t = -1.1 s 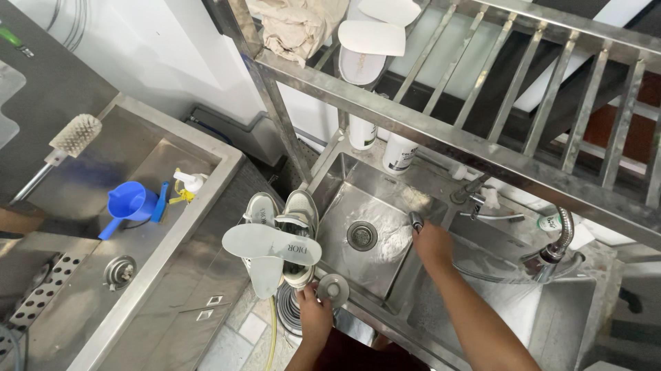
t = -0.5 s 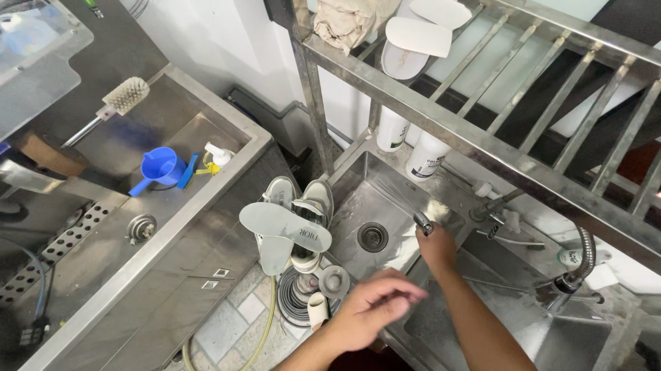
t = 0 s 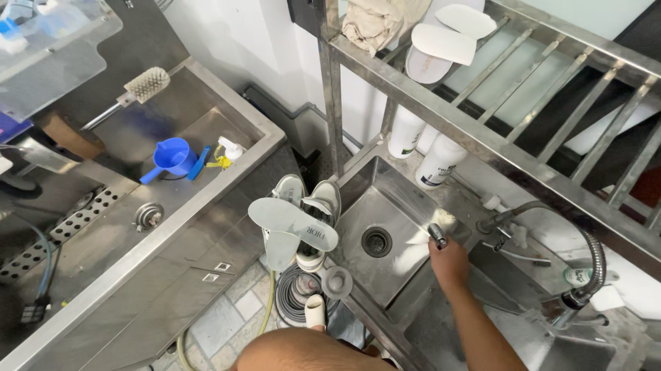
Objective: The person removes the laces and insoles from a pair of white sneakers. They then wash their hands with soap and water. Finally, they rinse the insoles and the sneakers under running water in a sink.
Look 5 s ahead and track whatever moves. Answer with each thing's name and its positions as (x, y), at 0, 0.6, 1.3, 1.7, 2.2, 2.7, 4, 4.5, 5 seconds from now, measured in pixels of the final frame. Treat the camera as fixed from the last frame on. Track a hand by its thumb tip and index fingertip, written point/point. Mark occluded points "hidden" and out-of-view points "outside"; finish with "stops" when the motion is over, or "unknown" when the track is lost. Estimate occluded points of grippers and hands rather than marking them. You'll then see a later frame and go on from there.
chrome handheld spray nozzle: (438, 236) (454, 246) (429, 235) (421, 248) (403, 269) (419, 257) (430, 236) (407, 262) (404, 282)
right hand: (433, 236)/(440, 241) (446, 248)/(456, 255) (422, 239)/(427, 239) (416, 255)/(417, 258) (405, 280)/(413, 277) (431, 264)/(430, 264) (425, 238)/(430, 238) (406, 273)/(411, 272) (414, 292)/(416, 286)

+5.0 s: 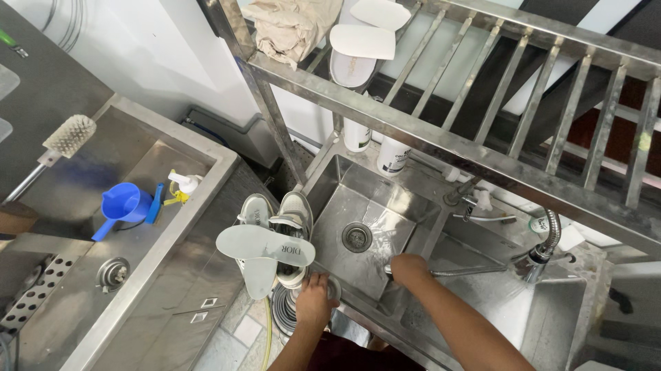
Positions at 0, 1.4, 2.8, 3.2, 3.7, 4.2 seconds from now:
chrome handheld spray nozzle: (389, 270) (392, 226) (411, 215) (411, 220) (400, 232) (397, 257)
right hand: (401, 277)/(401, 271) (385, 236)/(390, 241) (407, 222)/(415, 224) (405, 228)/(414, 228) (398, 243)/(403, 239) (406, 262)/(409, 259)

